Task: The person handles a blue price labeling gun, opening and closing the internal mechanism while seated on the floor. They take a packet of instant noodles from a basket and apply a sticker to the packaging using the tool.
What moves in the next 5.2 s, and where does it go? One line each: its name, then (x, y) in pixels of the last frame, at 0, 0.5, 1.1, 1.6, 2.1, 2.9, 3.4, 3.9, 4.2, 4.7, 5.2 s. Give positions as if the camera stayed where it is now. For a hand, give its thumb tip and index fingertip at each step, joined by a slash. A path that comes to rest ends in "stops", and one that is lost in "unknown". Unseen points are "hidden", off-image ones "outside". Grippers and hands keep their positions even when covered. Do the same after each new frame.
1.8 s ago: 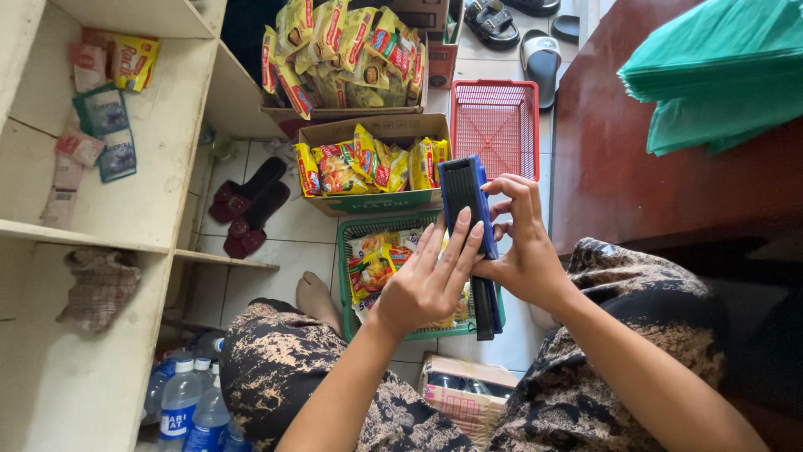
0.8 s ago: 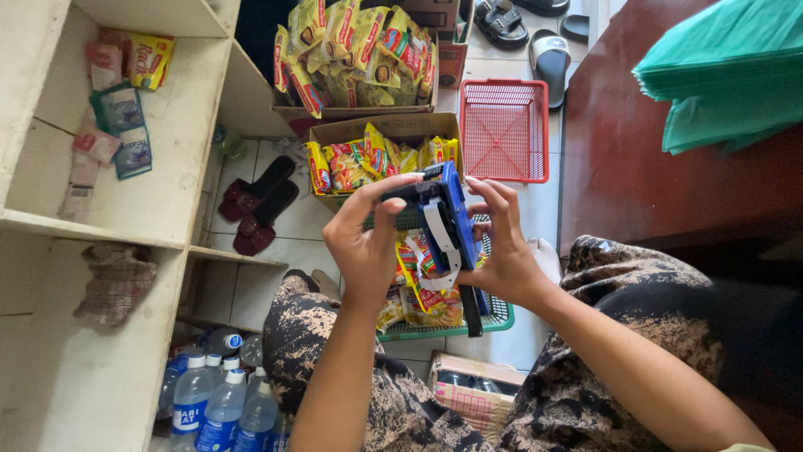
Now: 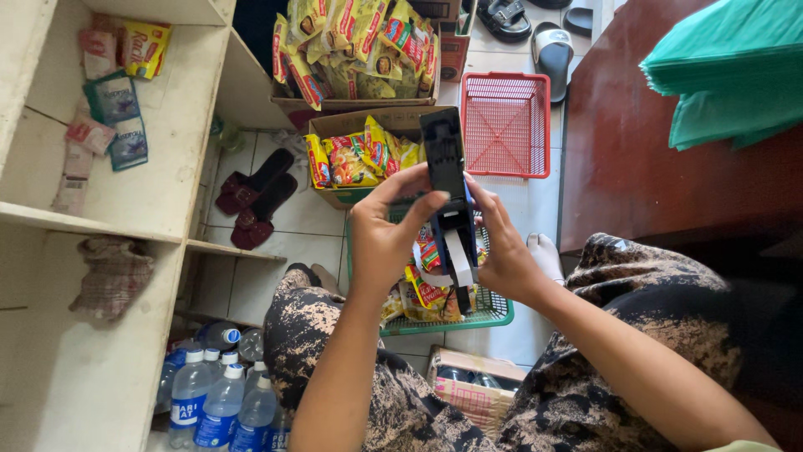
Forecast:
left hand: (440, 196)/(432, 170) (415, 173)/(412, 166) (415, 175)/(410, 167) (434, 184)/(429, 177) (436, 185)/(430, 175) (441, 186)/(434, 178) (438, 185)/(431, 178) (435, 184)/(429, 178) (423, 180)/(418, 173) (425, 184)/(419, 176) (433, 185)/(428, 177)
right hand: (465, 257)/(469, 176) (452, 279)/(468, 172) (473, 236)/(466, 184) (455, 238)/(461, 192) (455, 236)/(460, 192) (459, 229)/(462, 192) (459, 233)/(461, 192) (459, 233)/(460, 191) (461, 244)/(462, 186) (454, 246)/(461, 187) (454, 235)/(459, 188)

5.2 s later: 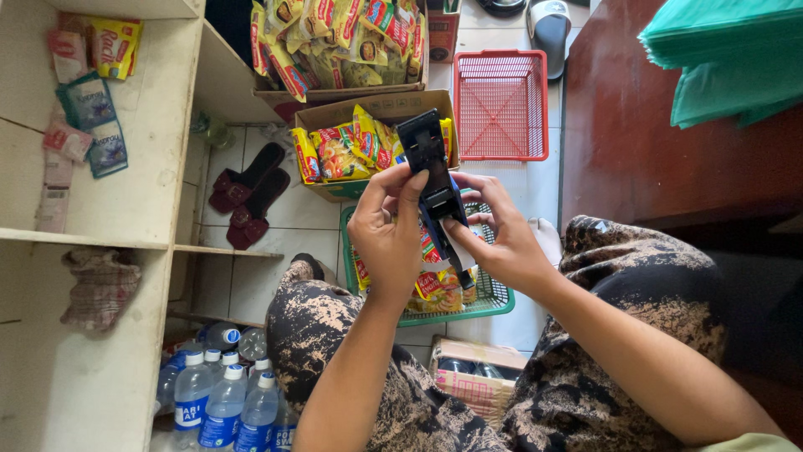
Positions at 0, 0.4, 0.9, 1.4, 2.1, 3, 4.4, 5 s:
blue and black price labeling gun: (438, 201) (439, 201) (439, 201) (439, 200) (428, 196) (417, 192) (383, 178) (380, 171)
left hand: (419, 177)/(414, 168) (420, 177)/(414, 168) (421, 176)/(414, 168) (421, 175)/(414, 167) (406, 174)/(400, 167) (391, 166)/(383, 157) (346, 143)/(343, 138) (344, 142)/(343, 136)
right hand: (445, 228)/(448, 178) (446, 227)/(449, 179) (446, 226)/(449, 178) (445, 227)/(449, 178) (455, 223)/(454, 174) (472, 214)/(465, 171) (464, 269)/(457, 250) (456, 243)/(457, 226)

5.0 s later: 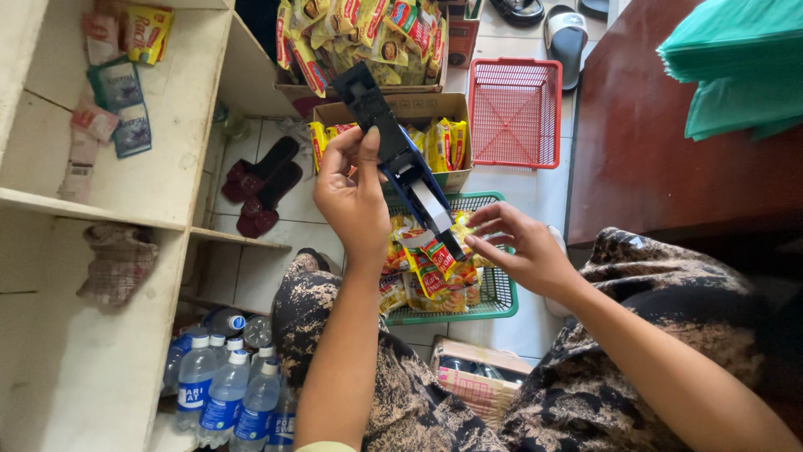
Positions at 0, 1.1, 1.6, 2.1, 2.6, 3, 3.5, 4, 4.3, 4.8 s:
blue and black price labeling gun: (403, 167) (404, 168) (415, 176) (416, 176) (422, 182) (422, 182) (416, 182) stops
left hand: (371, 136)/(370, 131) (372, 138)/(371, 134) (392, 147)/(386, 143) (394, 149)/(389, 144) (398, 155)/(393, 150) (399, 156)/(394, 150) (393, 154)/(388, 148) stops
right hand: (470, 243)/(471, 226) (463, 236)/(466, 192) (468, 239)/(466, 214) (467, 257)/(450, 228) (469, 251)/(443, 222) (470, 249)/(450, 214) (467, 264)/(468, 242) (481, 259)/(467, 242) (484, 259)/(456, 240) (483, 259)/(456, 233)

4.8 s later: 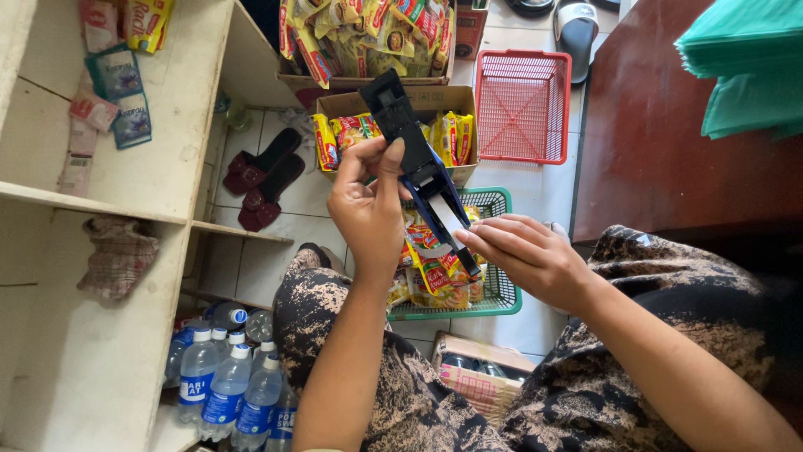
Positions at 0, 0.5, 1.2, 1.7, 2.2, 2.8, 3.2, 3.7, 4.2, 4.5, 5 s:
blue and black price labeling gun: (422, 176) (432, 184) (440, 189) (441, 194) (442, 194) (452, 200) (452, 200) (447, 205) (454, 216) stops
left hand: (398, 148)/(391, 143) (410, 156)/(403, 150) (420, 165)/(412, 156) (421, 171)/(413, 164) (421, 172)/(416, 166) (433, 175)/(426, 166) (434, 175)/(428, 168) (432, 186)/(428, 178) (447, 211)/(439, 200) (442, 215)/(434, 206) (441, 218)/(432, 206)
right hand: (490, 258)/(463, 231) (501, 254)/(469, 227) (487, 252)/(470, 225) (490, 259)/(464, 231) (487, 258)/(466, 229) (484, 242)/(477, 221) (484, 239)/(480, 216) (482, 246)/(479, 223) (501, 263)/(478, 265) (502, 283)/(482, 276) (490, 291)/(471, 280)

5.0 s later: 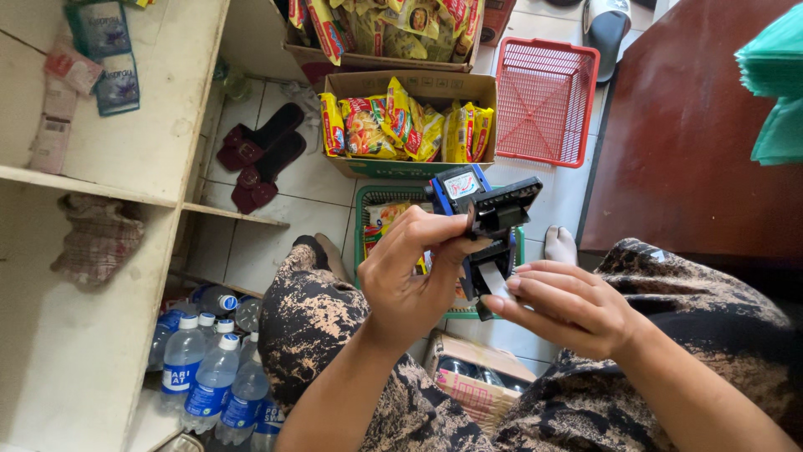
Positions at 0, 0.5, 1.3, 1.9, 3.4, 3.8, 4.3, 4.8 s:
blue and black price labeling gun: (481, 232) (484, 233) (482, 221) (483, 219) (487, 213) (494, 216) (496, 213) (492, 210)
left hand: (469, 232)/(463, 219) (474, 228)/(468, 218) (473, 202)/(468, 190) (473, 199)/(463, 188) (476, 197)/(468, 185) (485, 201)/(480, 191) (489, 202)/(482, 189) (485, 197)/(482, 185)
right hand: (510, 309)/(492, 299) (504, 310)/(490, 304) (528, 274)/(496, 261) (522, 284)/(498, 280) (516, 278)/(501, 268) (519, 264)/(503, 250) (519, 255)/(505, 245) (515, 257)/(504, 244)

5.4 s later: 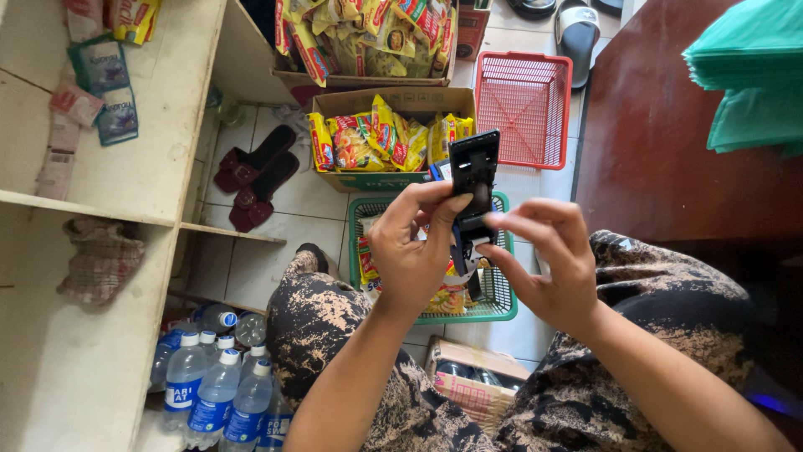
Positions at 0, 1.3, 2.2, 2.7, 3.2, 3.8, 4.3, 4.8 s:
blue and black price labeling gun: (467, 208) (474, 216) (449, 213) (399, 216) (377, 220) (390, 220) (419, 217) (452, 189)
left hand: (461, 197)/(454, 188) (464, 204)/(463, 196) (425, 173)/(421, 166) (333, 171)/(338, 169) (301, 173)/(310, 172) (321, 173)/(324, 171) (357, 175)/(352, 179) (392, 201)/(408, 183)
right hand: (482, 255)/(498, 217) (484, 243)/(496, 202) (493, 210)/(490, 170) (465, 237)/(442, 230) (444, 273)/(439, 266) (450, 283)/(445, 290) (457, 271)/(451, 272) (463, 249)/(469, 244)

